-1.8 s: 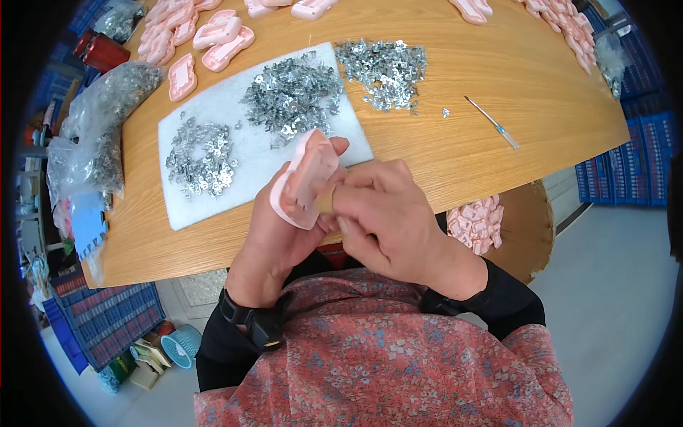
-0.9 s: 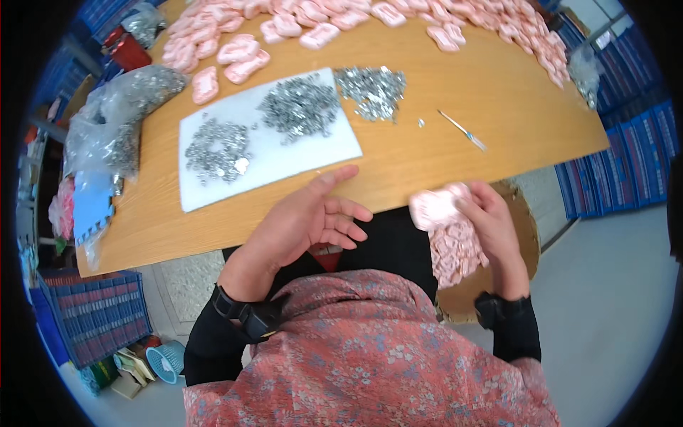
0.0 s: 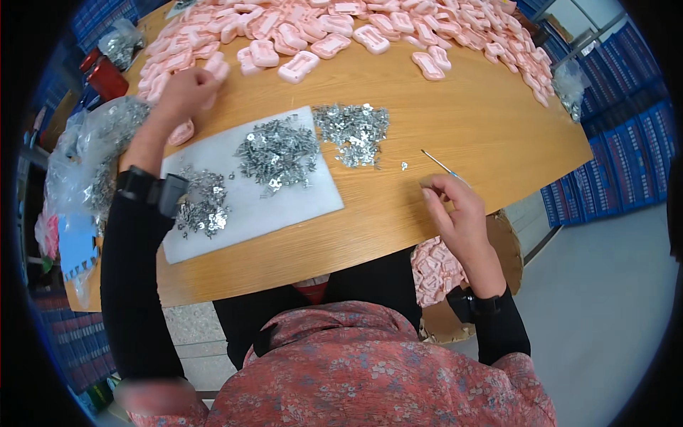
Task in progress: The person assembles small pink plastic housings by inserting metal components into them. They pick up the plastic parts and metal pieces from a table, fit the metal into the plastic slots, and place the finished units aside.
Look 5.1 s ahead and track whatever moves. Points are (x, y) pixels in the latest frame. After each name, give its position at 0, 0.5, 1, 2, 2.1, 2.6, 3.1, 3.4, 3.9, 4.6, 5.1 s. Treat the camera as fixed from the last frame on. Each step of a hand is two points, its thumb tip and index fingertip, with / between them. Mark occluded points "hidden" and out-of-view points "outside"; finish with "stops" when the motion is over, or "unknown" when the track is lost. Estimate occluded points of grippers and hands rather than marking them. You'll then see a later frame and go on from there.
pink plastic housing: (215, 70) (175, 99) (267, 229) (287, 217) (284, 215) (289, 212) (292, 210) (290, 221) (300, 227) (306, 231) (315, 235)
small metal battery contact: hidden hidden hidden (320, 207) (317, 209) (318, 218) (319, 219) (319, 205) (296, 205) (306, 210) hidden
left hand: (217, 84)/(211, 87) (168, 82)/(193, 82) (248, 202)/(277, 180) (296, 208)/(304, 180) (303, 211)/(298, 176) (309, 224)/(302, 179) (313, 223)/(305, 180) (287, 198)/(306, 183) (274, 194)/(313, 198) (283, 194)/(315, 188) (300, 217)/(316, 198)
right hand: (427, 192)/(432, 185) (415, 168)/(417, 159) (387, 165)/(385, 158) (334, 208)/(337, 192) (329, 210)/(332, 194) (327, 217)/(328, 206) (329, 220)/(328, 206) (331, 205)/(334, 189) (314, 206)/(311, 192) (313, 207)/(314, 193) (319, 206)/(321, 187)

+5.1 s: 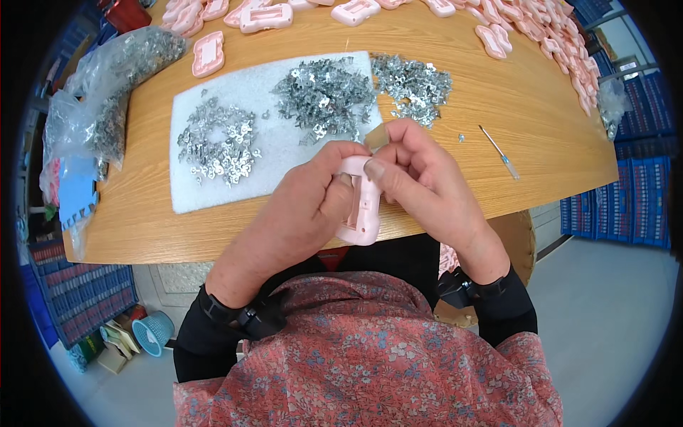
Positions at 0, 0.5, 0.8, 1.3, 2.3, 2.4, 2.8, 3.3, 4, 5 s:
pink plastic housing: (359, 200) (301, 181) (312, 166) (351, 223) (255, 172) (257, 170) (274, 163) (285, 165) (305, 191) (312, 193)
small metal battery contact: hidden hidden hidden hidden (281, 169) (285, 170) (305, 171) (322, 179) (301, 164) (312, 170)
left hand: (344, 176)/(363, 156) (306, 140)/(342, 144) (306, 132)/(333, 129) (355, 195)/(378, 171) (275, 171)/(265, 125) (280, 172)/(270, 125) (302, 179)/(288, 123) (310, 186)/(305, 132) (278, 156)/(325, 158) (286, 156)/(325, 142)
right hand: (374, 166)/(375, 143) (355, 177)/(350, 152) (331, 222)/(337, 184) (374, 225)/(364, 197) (280, 162)/(284, 140) (286, 164)/(290, 141) (308, 165)/(312, 142) (329, 176)/(323, 147) (319, 164)/(311, 149) (329, 163)/(332, 145)

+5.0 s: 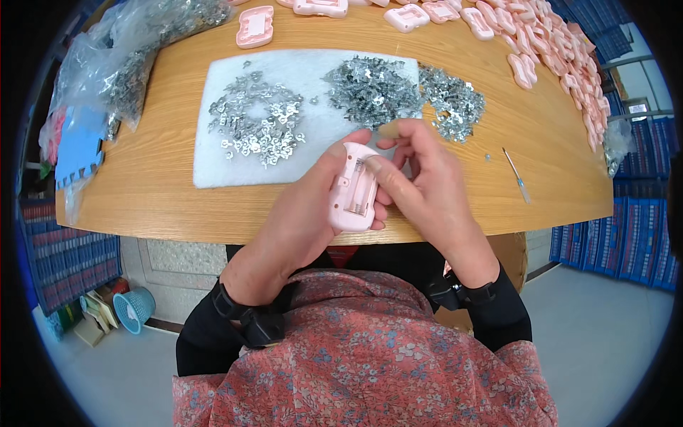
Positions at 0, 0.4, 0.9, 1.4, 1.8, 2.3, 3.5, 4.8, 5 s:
pink plastic housing: (355, 187) (358, 190) (369, 203) (334, 191) (337, 197) (342, 191) (400, 182) (393, 195) (397, 192)
small metal battery contact: (355, 209) (357, 212) (342, 212) (324, 213) (328, 219) hidden (396, 205) (395, 218) (395, 220)
small metal battery contact: (362, 163) (364, 168) (364, 174) (363, 180) (366, 179) hidden (397, 161) hidden hidden
small metal battery contact: hidden hidden hidden hidden hidden hidden (442, 184) (414, 172) (416, 177)
left hand: (336, 145)/(370, 139) (341, 148)/(373, 142) (362, 178)/(374, 159) (336, 159)/(382, 165) (340, 161)/(378, 172) (341, 160)/(361, 144) (435, 178)/(424, 149) (387, 149)/(414, 158) (386, 145)/(416, 156)
right hand: (381, 160)/(385, 143) (375, 164)/(374, 152) (384, 167)/(381, 153) (374, 179)/(373, 158) (375, 178)/(376, 168) (481, 157)/(486, 149) (447, 190)/(456, 180) (424, 180)/(428, 161) (421, 180)/(425, 164)

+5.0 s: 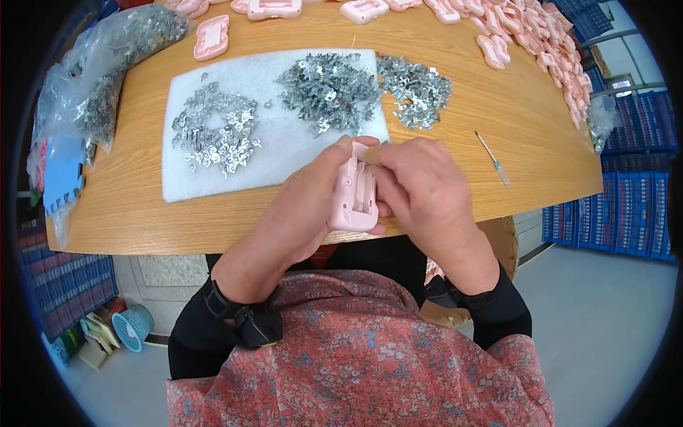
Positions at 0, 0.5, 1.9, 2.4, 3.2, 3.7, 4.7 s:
pink plastic housing: (356, 188) (360, 197) (326, 205) (388, 213) hidden hidden hidden
pink plastic housing: (274, 7) (274, 7) (274, 7) (274, 7) (279, 7) (277, 3) (269, 182)
small metal battery contact: (358, 216) (356, 221) (313, 223) (366, 226) hidden hidden hidden
small metal battery contact: hidden (367, 175) (355, 195) (414, 215) hidden hidden hidden
small metal battery contact: (374, 170) (380, 179) (358, 182) (415, 200) hidden hidden hidden
left hand: (341, 140)/(377, 148) (348, 149)/(375, 150) (329, 161)/(372, 180) (375, 178)/(404, 187) (275, 14)/outside (271, 11)/outside (281, 177)/(301, 132)
right hand: (379, 173)/(379, 156) (391, 170)/(382, 153) (371, 181)/(370, 173) (429, 200)/(417, 185) (476, 202)/(478, 194) (451, 178)/(455, 171) (378, 141)/(376, 126)

